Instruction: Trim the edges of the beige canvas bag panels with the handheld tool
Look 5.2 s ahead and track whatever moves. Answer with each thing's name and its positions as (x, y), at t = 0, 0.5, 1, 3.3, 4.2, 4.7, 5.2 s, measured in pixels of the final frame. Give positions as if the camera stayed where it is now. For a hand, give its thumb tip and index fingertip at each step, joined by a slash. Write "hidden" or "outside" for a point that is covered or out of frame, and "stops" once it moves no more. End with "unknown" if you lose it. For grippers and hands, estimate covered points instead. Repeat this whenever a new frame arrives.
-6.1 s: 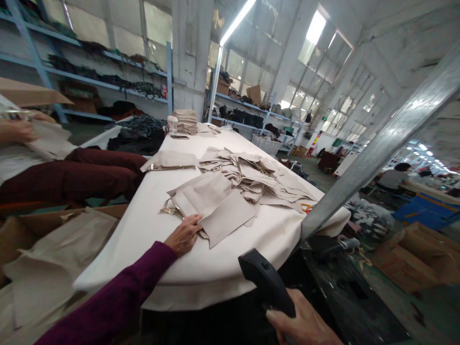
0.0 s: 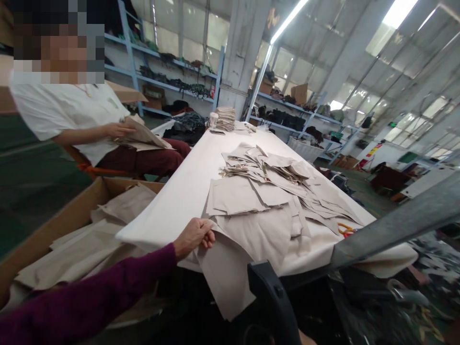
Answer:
black handheld trimmer: hidden (233, 277) (228, 265) (240, 281) hidden hidden (264, 292)
beige canvas bag panel: (234, 257) (235, 243) (236, 240) (238, 277) (237, 172) (217, 205) (221, 204)
left hand: (217, 223)/(214, 234) (206, 254)/(206, 269) (205, 260)/(200, 276) (220, 278)/(229, 268) (217, 203)/(223, 208) (203, 250)/(210, 244) (215, 226)/(210, 229)

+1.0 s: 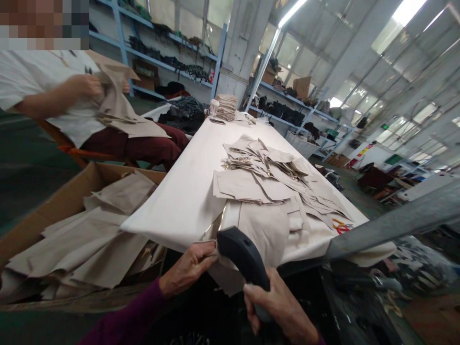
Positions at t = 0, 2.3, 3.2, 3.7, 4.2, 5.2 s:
black handheld trimmer: (244, 259) (256, 274) hidden hidden (272, 282) (264, 248)
beige canvas bag panel: (248, 235) (250, 269) (261, 171) (227, 200) stops
left hand: (219, 253)/(214, 268) (233, 270)/(240, 261) (241, 201)/(244, 205) (214, 243)/(220, 237) (224, 220)/(219, 222) (223, 210)/(232, 222)
right hand: (244, 288)/(250, 308) (254, 309)/(254, 306) unknown

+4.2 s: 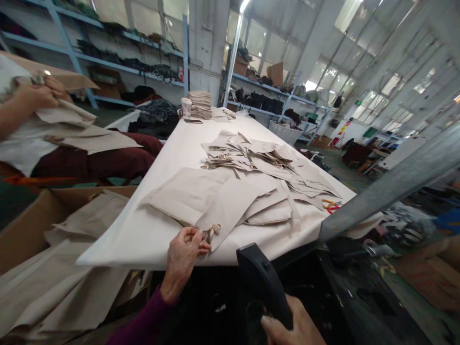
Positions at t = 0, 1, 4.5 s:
black handheld trimmer: (264, 284) (250, 249) (232, 254)
beige canvas bag panel: (207, 201) (206, 200) (212, 294)
left hand: (203, 227)/(198, 230) (202, 215)/(215, 226) (191, 307)/(202, 269)
right hand: (262, 312)/(263, 311) (245, 268)/(249, 271) (223, 283)/(234, 309)

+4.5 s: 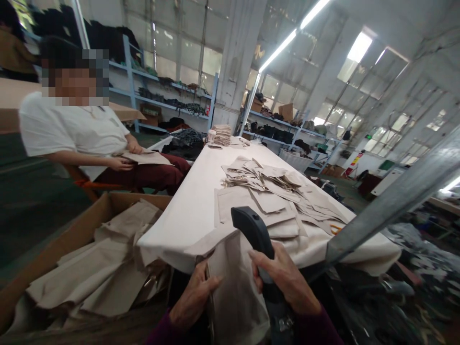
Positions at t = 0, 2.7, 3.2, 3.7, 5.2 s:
black handheld trimmer: (254, 235) hidden hidden (237, 239) hidden
beige canvas bag panel: (231, 280) (200, 176) stops
beige canvas bag panel: (248, 203) (242, 209) (251, 213) (249, 225) (229, 236)
left hand: (223, 273)/(227, 255) (225, 190)/(224, 190) (232, 206)/(232, 204) (225, 229)/(227, 223) (237, 196)/(235, 199)

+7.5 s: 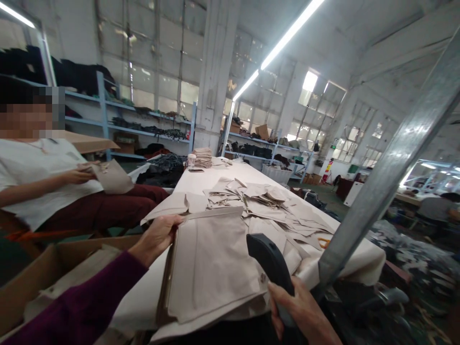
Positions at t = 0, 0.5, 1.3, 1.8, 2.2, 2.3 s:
black handheld trimmer: (271, 265) (258, 246) (257, 250) (262, 261) (255, 256) (249, 260)
beige canvas bag panel: (212, 266) (213, 273) (214, 283) (199, 290) stops
right hand: (265, 280)/(272, 308) (253, 244)/(256, 263) (250, 252)/(254, 270) (256, 269)/(263, 288) (251, 273)/(257, 288) (246, 277)/(252, 288)

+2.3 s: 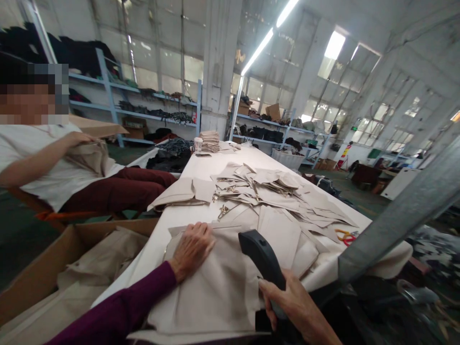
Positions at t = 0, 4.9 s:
black handheld trimmer: (262, 259) (231, 279)
beige canvas bag panel: (205, 283) (212, 275)
left hand: (211, 239)/(211, 239) (193, 241)/(197, 235)
right hand: (259, 280)/(265, 292) (226, 318)/(234, 312)

